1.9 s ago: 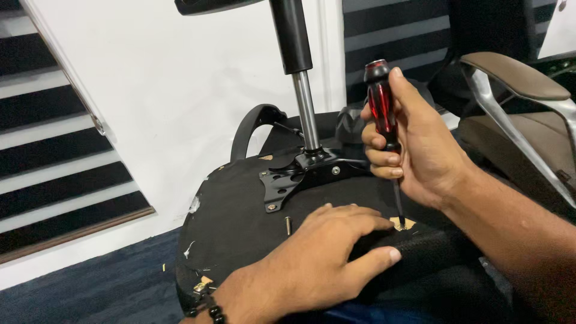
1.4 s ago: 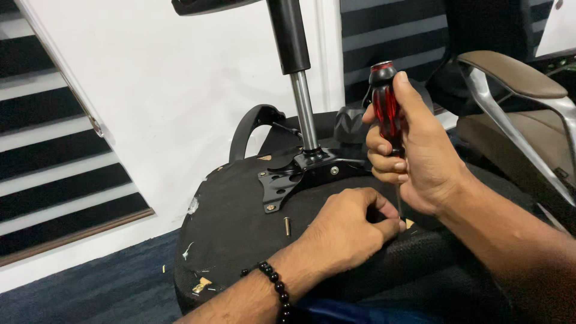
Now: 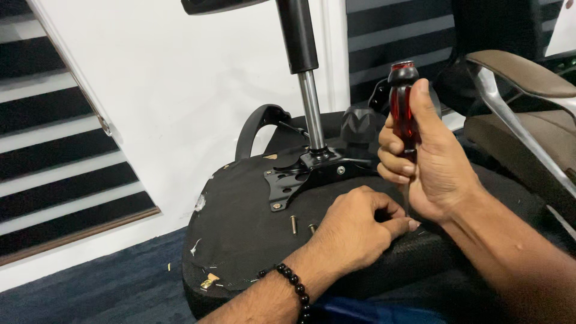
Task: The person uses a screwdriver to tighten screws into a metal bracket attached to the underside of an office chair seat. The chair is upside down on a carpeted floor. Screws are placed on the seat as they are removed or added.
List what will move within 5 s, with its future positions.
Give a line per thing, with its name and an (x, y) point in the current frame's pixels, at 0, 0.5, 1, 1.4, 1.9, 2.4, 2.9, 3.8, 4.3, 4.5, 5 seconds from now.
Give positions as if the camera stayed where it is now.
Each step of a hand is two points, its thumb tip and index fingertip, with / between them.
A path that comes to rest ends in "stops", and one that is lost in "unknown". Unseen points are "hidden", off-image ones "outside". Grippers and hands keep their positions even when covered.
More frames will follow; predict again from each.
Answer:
red and black screwdriver: (406, 124) (395, 123) (384, 127) (376, 125) (393, 123) (399, 123) (390, 124) (388, 97) (370, 105) (385, 122) (397, 121)
left hand: (418, 227)/(399, 230) (412, 228)/(397, 234) (416, 231)/(392, 237) (416, 225)/(398, 229) (415, 227)/(395, 231) (414, 229)/(395, 231) (413, 228)/(395, 225) (404, 228)/(387, 233) (408, 228)/(390, 217) (410, 227)/(397, 221) (406, 227)/(401, 227)
right hand: (429, 81)/(393, 126) (415, 87)/(382, 132) (400, 83)/(376, 137) (388, 90)/(387, 143) (423, 84)/(386, 142) (424, 90)/(386, 135) (415, 90)/(373, 132) (388, 105)/(392, 118) (371, 111)/(367, 127) (409, 102)/(371, 139) (423, 103)/(385, 136)

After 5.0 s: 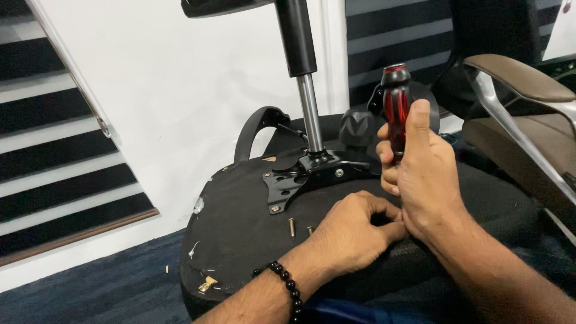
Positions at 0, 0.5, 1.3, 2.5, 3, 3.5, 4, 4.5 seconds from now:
red and black screwdriver: (398, 124) (385, 127) (386, 121) (389, 115) (386, 122) (385, 123) (371, 127) (377, 126)
left hand: (406, 231)/(401, 231) (407, 233)/(396, 225) (410, 236)/(397, 234) (406, 235)/(395, 239) (407, 233)/(394, 226) (409, 230)/(388, 218) (410, 234)/(391, 225) (408, 229)/(393, 222)
right hand: (423, 107)/(385, 139) (406, 115)/(375, 140) (378, 129)/(392, 136) (397, 128)/(395, 145) (385, 145)/(397, 147) (389, 145)/(394, 149) (374, 150)/(384, 147) (377, 149)/(385, 143)

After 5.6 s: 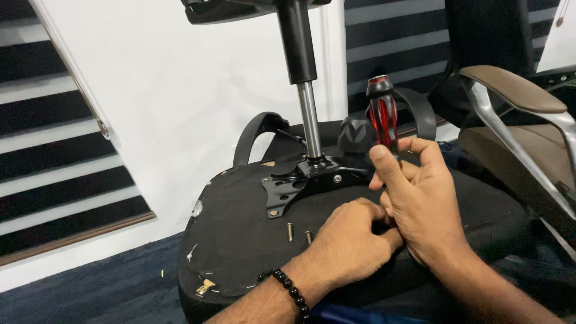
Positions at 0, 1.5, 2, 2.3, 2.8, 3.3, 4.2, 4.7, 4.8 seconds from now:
red and black screwdriver: (385, 130) (389, 126) (392, 128) (394, 126) (387, 128) (392, 127) (394, 128) stops
right hand: (379, 148)/(388, 146) (395, 151)/(387, 159) (406, 138)/(379, 156) (400, 147)/(397, 154) (391, 152)/(395, 154) (391, 144)/(394, 146) (410, 139)/(392, 165) (405, 144)/(387, 159) (413, 143)/(385, 160)

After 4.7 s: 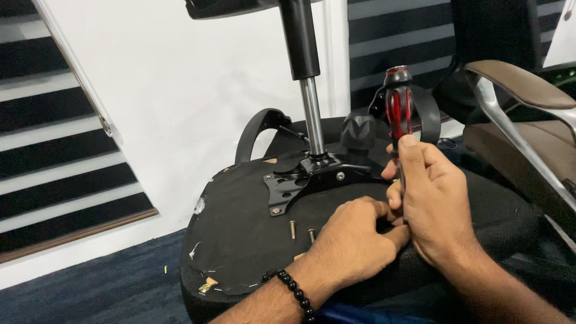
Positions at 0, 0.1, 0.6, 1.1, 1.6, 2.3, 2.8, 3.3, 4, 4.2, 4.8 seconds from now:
red and black screwdriver: (400, 123) (400, 123) (394, 125) (396, 125) (398, 124) (396, 124) (390, 124) (395, 125) (390, 125) stops
right hand: (409, 141)/(390, 157) (416, 140)/(388, 158) (407, 137)/(388, 161) (411, 138)/(386, 156) (413, 138)/(394, 159) (408, 137)/(385, 152) (405, 135)/(391, 164) (410, 137)/(385, 152) (390, 143)/(392, 144) (407, 145)/(386, 158) (395, 146)/(388, 154)

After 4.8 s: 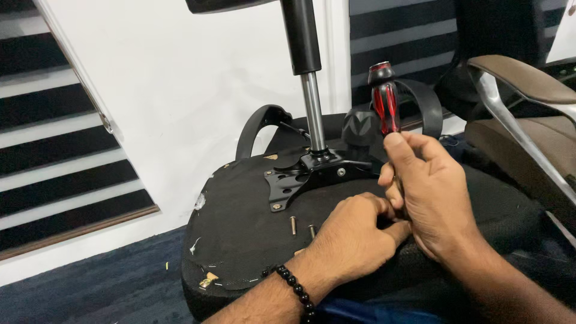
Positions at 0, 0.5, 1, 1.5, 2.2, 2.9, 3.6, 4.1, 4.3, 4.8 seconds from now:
red and black screwdriver: (388, 120) (395, 117) (399, 119) (404, 120) (406, 118) (402, 120) (400, 121) (397, 122) (389, 121) (396, 119)
right hand: (396, 142)/(389, 150) (408, 139)/(395, 155) (415, 135)/(393, 153) (409, 141)/(391, 143) (399, 132)/(407, 131) (407, 141)/(404, 146) (420, 137)/(387, 149) (416, 136)/(386, 148) (395, 143)/(393, 142) (394, 137)/(380, 147)

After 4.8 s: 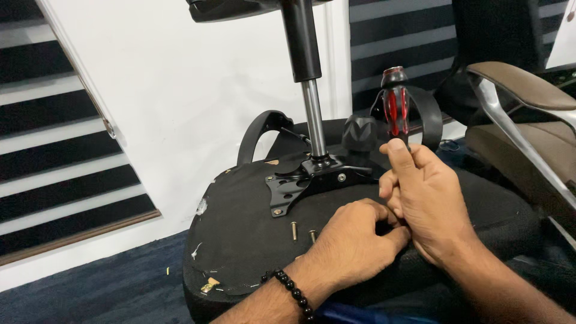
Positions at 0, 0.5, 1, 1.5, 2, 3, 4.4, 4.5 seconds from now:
right hand: (394, 141)/(381, 151) (420, 139)/(387, 152) (416, 142)/(382, 158) (396, 147)/(393, 148) (387, 149)/(388, 142) (392, 146)/(394, 139) (414, 137)/(396, 147) (395, 151)/(395, 150)

